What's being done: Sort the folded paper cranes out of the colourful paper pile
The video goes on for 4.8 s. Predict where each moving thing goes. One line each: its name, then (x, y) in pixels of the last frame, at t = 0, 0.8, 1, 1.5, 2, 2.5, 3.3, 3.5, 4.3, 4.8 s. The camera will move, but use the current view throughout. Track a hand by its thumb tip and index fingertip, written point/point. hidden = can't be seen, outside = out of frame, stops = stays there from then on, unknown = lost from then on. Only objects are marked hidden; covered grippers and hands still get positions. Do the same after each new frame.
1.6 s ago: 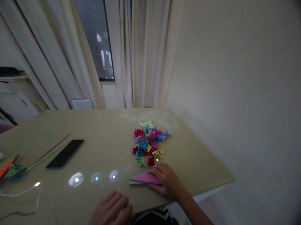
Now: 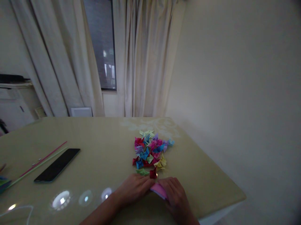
stack of folded paper planes: (158, 190) (158, 189) (156, 192) (155, 192) (138, 155) (123, 146) (125, 148) (127, 149) (120, 149) (121, 150)
left hand: (153, 189)/(152, 187) (153, 190)/(150, 187) (155, 202)/(150, 190) (155, 202)/(149, 190) (139, 160)/(137, 164) (122, 147)/(124, 158) (121, 147)/(124, 163) (127, 149)/(124, 159) (120, 148)/(119, 158) (119, 148)/(121, 158)
right hand: (162, 191)/(157, 185) (165, 192)/(162, 179) (166, 193)/(159, 188) (163, 195)/(157, 192) (163, 171)/(164, 160) (170, 139)/(172, 135) (168, 140)/(171, 138) (167, 141)/(170, 138) (164, 143)/(167, 138) (164, 142)/(170, 136)

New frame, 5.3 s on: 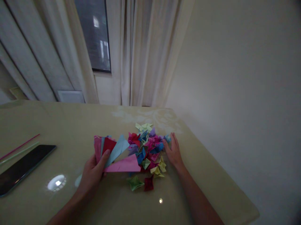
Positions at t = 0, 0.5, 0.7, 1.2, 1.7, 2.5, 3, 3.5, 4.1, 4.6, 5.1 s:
stack of folded paper planes: (110, 151) (112, 152) (106, 146) (128, 126) (139, 113) (163, 117) (142, 115) (139, 123) hidden hidden hidden
pile of colourful origami: (147, 151) (147, 151) (147, 151) (147, 151) (147, 151) (147, 151) (147, 151) (147, 151) (150, 153) (147, 138) (146, 149)
left hand: (111, 150)/(109, 156) (113, 151)/(114, 153) (113, 152)/(109, 156) (134, 131)/(132, 127) (141, 118)/(137, 122) (165, 124)/(158, 121) (142, 117)/(137, 119) (136, 118)/(131, 117) (151, 156)/(149, 132) unknown
right hand: (164, 140)/(170, 133) (165, 139)/(171, 133) (164, 138)/(170, 132) (164, 138)/(169, 132) (163, 138)/(168, 131) (171, 138)/(170, 131) (175, 140)/(175, 133) (174, 139)/(173, 134) (153, 139)/(157, 132) (146, 121)/(146, 118) (148, 119)/(150, 111)

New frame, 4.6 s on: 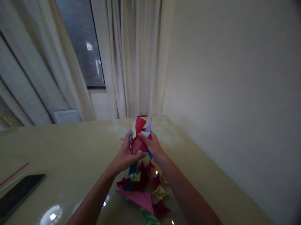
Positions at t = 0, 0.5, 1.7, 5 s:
pile of colourful origami: (140, 153) (139, 166) stops
right hand: (138, 134)/(139, 131) (138, 133)/(141, 124) (144, 170)/(138, 158) (135, 147)/(136, 134)

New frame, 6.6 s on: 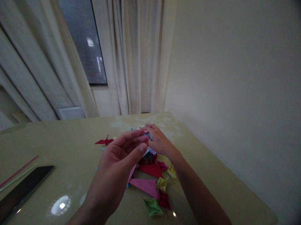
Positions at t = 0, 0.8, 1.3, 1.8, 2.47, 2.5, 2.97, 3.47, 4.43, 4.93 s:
pile of colourful origami: (147, 162) (137, 158) (136, 155) (133, 159) (132, 163) (131, 164) (134, 168) (119, 162) (113, 158) (111, 162)
left hand: (148, 145)/(143, 135) (134, 155)/(130, 140) (134, 141)/(131, 128) (130, 150)/(129, 133) (130, 149)/(129, 134) (129, 148)/(129, 134) (120, 158)/(118, 137) (125, 198)/(121, 160) (92, 164)/(89, 151) (111, 176)/(106, 153)
right hand: (140, 139)/(139, 129) (141, 164)/(139, 140) (139, 144)/(137, 130) (142, 132)/(148, 123) (139, 130)/(135, 131) (142, 130)/(138, 129) (167, 218)/(169, 164) (132, 176)/(130, 145) (130, 140)/(134, 128) (106, 160)/(107, 149)

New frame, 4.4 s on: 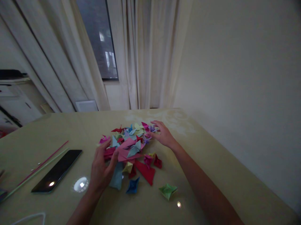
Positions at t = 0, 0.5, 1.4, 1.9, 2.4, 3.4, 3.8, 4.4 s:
pile of colourful origami: (133, 148) (129, 152) (129, 156) stops
magenta paper crane: (104, 140) (104, 140) (94, 160) (99, 156) (101, 157) (101, 160) (100, 163) (97, 167)
lilac paper crane: hidden hidden (142, 121) (140, 126) (140, 125) (135, 127) (134, 128) (132, 130)
left hand: (117, 151)/(112, 140) (130, 163)/(125, 143) (112, 150)/(106, 141) (113, 150)/(113, 147) (116, 152)/(115, 145) (113, 155)/(116, 144) (112, 155)/(117, 145) (109, 155)/(116, 146)
right hand: (147, 133)/(149, 122) (126, 149)/(125, 140) (136, 128)/(137, 118) (137, 127)/(135, 122) (137, 126)/(133, 125) (130, 138)/(130, 121) (132, 133)/(129, 128) (130, 134)/(132, 135)

